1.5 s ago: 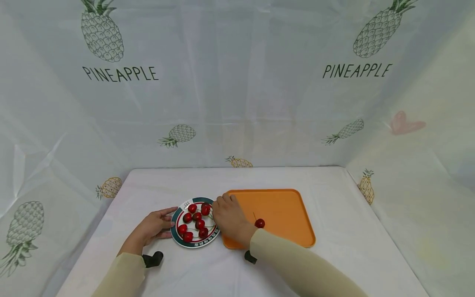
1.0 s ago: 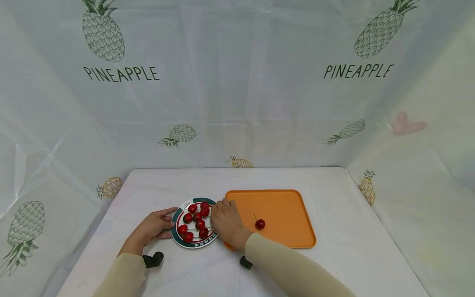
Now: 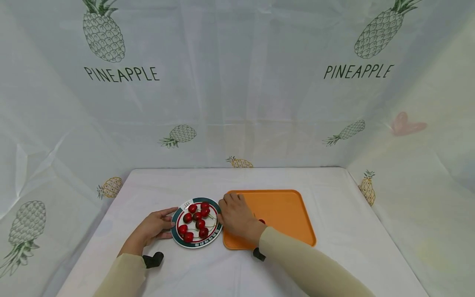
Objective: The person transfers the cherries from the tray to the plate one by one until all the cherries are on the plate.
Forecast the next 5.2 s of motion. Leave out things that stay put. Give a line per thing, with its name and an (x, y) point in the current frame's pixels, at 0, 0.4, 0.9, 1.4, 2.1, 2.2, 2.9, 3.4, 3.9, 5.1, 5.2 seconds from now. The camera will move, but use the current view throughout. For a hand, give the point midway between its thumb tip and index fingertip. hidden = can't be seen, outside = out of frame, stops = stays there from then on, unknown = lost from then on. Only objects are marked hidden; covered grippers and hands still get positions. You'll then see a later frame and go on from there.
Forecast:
red cherry with stem: (262, 222) (262, 222) (262, 222) (262, 222) (262, 222) (262, 222) (259, 223) (253, 221) (254, 223) (244, 222) (240, 225)
right hand: (221, 213) (242, 207) (260, 216) (265, 218) (271, 224) (271, 224) (273, 223) (272, 221) (271, 217) (256, 233) (257, 233)

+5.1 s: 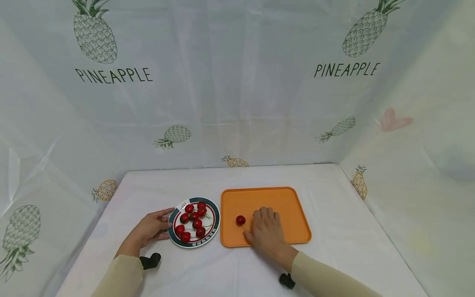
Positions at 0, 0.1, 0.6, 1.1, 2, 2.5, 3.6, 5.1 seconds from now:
right hand: (252, 231) (253, 230) (247, 223) (244, 218) (239, 228) (241, 235) (237, 225) (236, 221)

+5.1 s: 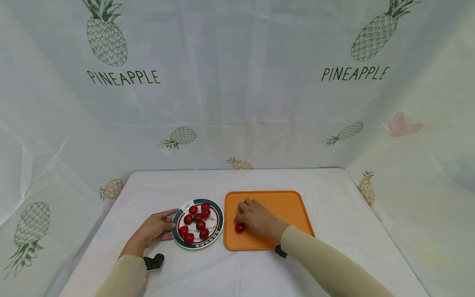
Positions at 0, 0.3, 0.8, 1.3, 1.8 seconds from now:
red cherry with stem: (240, 228) (239, 228) (239, 228) (237, 218) (212, 220)
right hand: (240, 224) (243, 223) (247, 223) (250, 219) (227, 219)

